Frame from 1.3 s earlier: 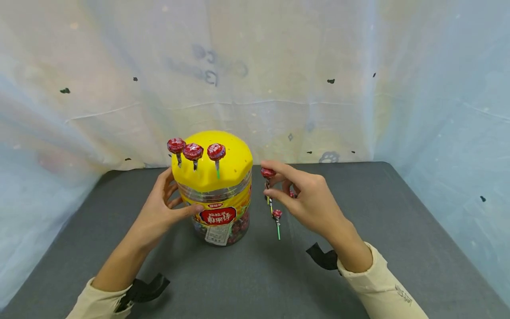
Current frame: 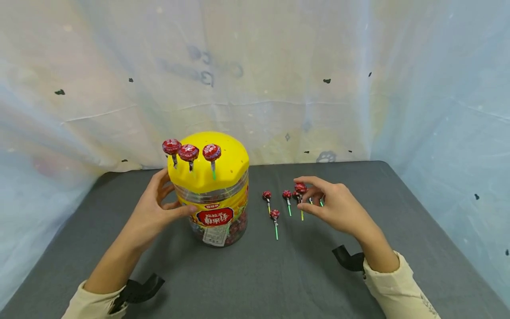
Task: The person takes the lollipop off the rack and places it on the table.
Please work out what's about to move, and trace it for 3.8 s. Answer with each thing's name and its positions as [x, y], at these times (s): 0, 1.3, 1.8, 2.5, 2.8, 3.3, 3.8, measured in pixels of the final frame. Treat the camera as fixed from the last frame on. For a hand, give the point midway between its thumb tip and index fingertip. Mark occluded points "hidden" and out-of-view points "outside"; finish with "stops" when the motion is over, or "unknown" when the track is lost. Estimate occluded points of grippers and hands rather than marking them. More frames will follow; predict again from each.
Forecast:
red lollipop with yellow stick: [301, 194] [302, 202] [297, 217] [295, 220] [294, 222] [292, 224] [290, 225]
right hand: [294, 197] [295, 205] [290, 217] [289, 219] stops

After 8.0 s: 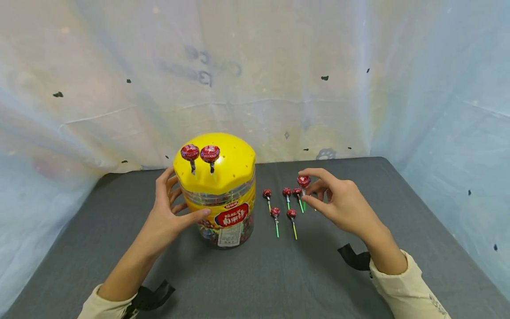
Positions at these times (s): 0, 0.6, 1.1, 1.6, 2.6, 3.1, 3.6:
red lollipop with green stick: [304, 186] [307, 195] [309, 208] [308, 217] [305, 219] stops
right hand: [299, 190] [302, 198] [304, 210] [303, 217] stops

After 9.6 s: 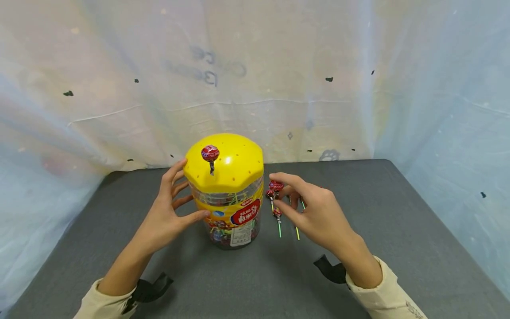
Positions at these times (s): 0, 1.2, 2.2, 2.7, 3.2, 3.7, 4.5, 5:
red lollipop with yellow stick: [276, 191] [309, 185] [317, 188] [322, 205] [322, 213] [321, 217] stops
right hand: [270, 193] [303, 189] [312, 190] [316, 207] [317, 213] stops

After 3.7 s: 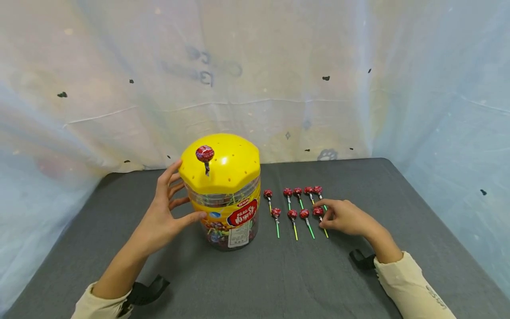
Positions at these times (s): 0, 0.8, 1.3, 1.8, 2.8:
right hand: [313, 218] [314, 217] [315, 216] [316, 217] [316, 207]

